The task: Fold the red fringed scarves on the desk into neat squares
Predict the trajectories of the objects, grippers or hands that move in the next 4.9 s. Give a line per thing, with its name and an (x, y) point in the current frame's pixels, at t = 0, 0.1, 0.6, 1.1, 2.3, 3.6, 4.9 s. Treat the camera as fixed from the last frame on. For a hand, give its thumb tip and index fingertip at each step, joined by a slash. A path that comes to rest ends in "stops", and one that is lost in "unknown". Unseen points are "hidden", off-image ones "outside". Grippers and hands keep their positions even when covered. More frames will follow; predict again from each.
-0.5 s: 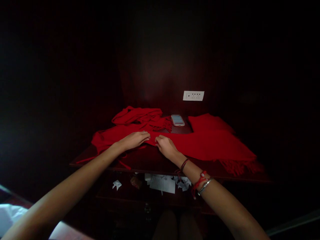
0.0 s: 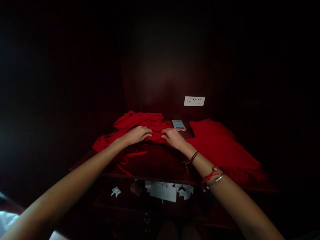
long red fringed scarf: (158, 137) (157, 138) (156, 132) (159, 131) (160, 147) stops
left hand: (152, 135)/(151, 137) (154, 135)/(153, 136) (128, 122)/(132, 121) (129, 115)/(133, 114) (109, 152)/(114, 145) (153, 151)/(157, 145) (153, 160)/(158, 152)
right hand: (162, 136)/(160, 135) (160, 137)/(158, 134) (170, 124)/(168, 124) (174, 126)/(171, 126) (166, 163)/(158, 158) (163, 159)/(163, 150) (171, 166)/(170, 156)

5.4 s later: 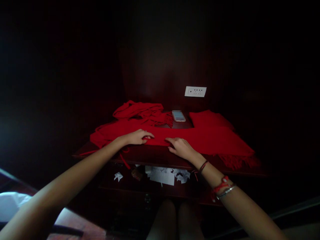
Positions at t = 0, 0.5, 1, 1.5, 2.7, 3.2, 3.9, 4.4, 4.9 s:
long red fringed scarf: (160, 135) (159, 135) (156, 133) (150, 133) (136, 130) (136, 130) (149, 134) (151, 135) (154, 134)
left hand: (146, 141)/(155, 138) (148, 144)/(153, 143) (139, 138)/(142, 135) (137, 137)/(137, 139) (122, 132)/(125, 132) (124, 134)/(124, 134) (136, 131)/(139, 132) (139, 129)/(142, 128) (143, 128)/(143, 127)
right hand: (170, 146)/(166, 141) (165, 144)/(164, 144) (164, 138)/(164, 137) (158, 140)/(156, 137) (141, 137)/(141, 136) (139, 135)/(140, 136) (146, 147)/(145, 148) stops

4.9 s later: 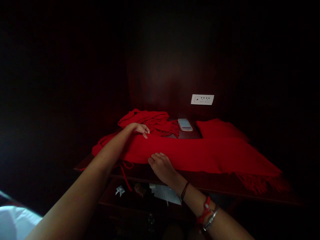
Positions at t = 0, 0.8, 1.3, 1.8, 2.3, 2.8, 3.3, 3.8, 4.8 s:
long red fringed scarf: (160, 146) (165, 148) (171, 150) (172, 147) (171, 143) (204, 152) (213, 156) (217, 158) (192, 154)
left hand: (148, 138)/(148, 137) (161, 139)/(162, 139) (168, 141)/(167, 141) (165, 138)/(165, 139) (172, 130)/(172, 132) (226, 120)/(229, 121) (238, 134)/(240, 136) (237, 139)/(242, 137) (159, 151)/(162, 145)
right hand: (151, 163)/(150, 164) (167, 163)/(165, 163) (180, 165)/(178, 166) (173, 161)/(170, 157) (188, 153)/(181, 145) (272, 153)/(259, 144) (284, 171)/(270, 164) (284, 179)/(273, 175) (230, 164)/(225, 156)

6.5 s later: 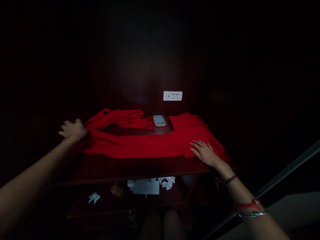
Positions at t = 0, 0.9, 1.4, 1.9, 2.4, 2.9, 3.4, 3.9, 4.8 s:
long red fringed scarf: hidden (148, 150) (137, 145) (139, 146) (141, 145) (141, 145) (141, 145) (143, 144) (144, 142)
right hand: (191, 149)/(189, 143) (193, 147)/(188, 146) (193, 154)/(190, 153) (195, 144)/(193, 141) (197, 145)/(194, 144) (198, 145)/(195, 144) (199, 145)/(196, 142) (202, 149)/(197, 149) (202, 153)/(197, 152)

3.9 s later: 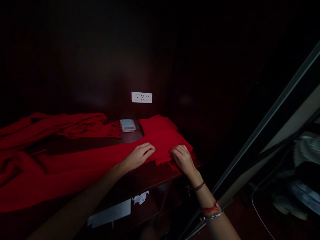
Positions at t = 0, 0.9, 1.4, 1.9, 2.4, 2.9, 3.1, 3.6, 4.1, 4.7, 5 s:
long red fringed scarf: (102, 160) (105, 156) (105, 154) (106, 158) (98, 161) (102, 161) (102, 161) (102, 161) (78, 164) stops
left hand: (154, 150)/(155, 152) (153, 138)/(155, 139) (162, 142)/(165, 138) (155, 167)/(157, 159) (146, 166)/(146, 165) (160, 156)/(156, 142) (160, 157)/(154, 143) (146, 167)/(150, 152) (126, 165)/(129, 163) (127, 167)/(128, 167) (129, 175)/(132, 169)
right hand: (172, 153)/(169, 153) (173, 157)/(169, 157) (173, 157)/(168, 157) (174, 157)/(168, 155) (171, 161)/(168, 158) (166, 152)/(165, 144) (171, 146)/(173, 139) (163, 138)/(165, 132) (147, 155)/(142, 153) (144, 170)/(141, 163) (155, 168)/(148, 161)

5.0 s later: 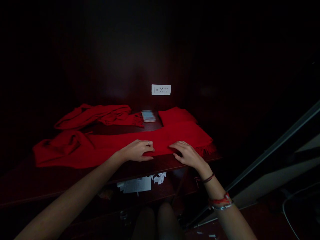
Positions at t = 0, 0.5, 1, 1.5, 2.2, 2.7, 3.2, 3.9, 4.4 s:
long red fringed scarf: (114, 143) (114, 144) (116, 146) (122, 144) (124, 144) (127, 144) (122, 144) stops
left hand: (152, 157)/(154, 152) (146, 149)/(156, 148) (166, 155)/(165, 148) (167, 149)/(169, 148) (168, 153)/(168, 153) (168, 152)/(170, 151) (167, 153)/(169, 155) (166, 159)/(167, 155) (138, 156)/(147, 151)
right hand: (174, 154)/(168, 147) (172, 151)/(169, 147) (174, 145)/(172, 146) (187, 146)/(184, 143) (203, 146)/(198, 144) (196, 141)/(191, 137) (187, 137)/(185, 130) (174, 131)/(173, 124) (165, 138)/(162, 130)

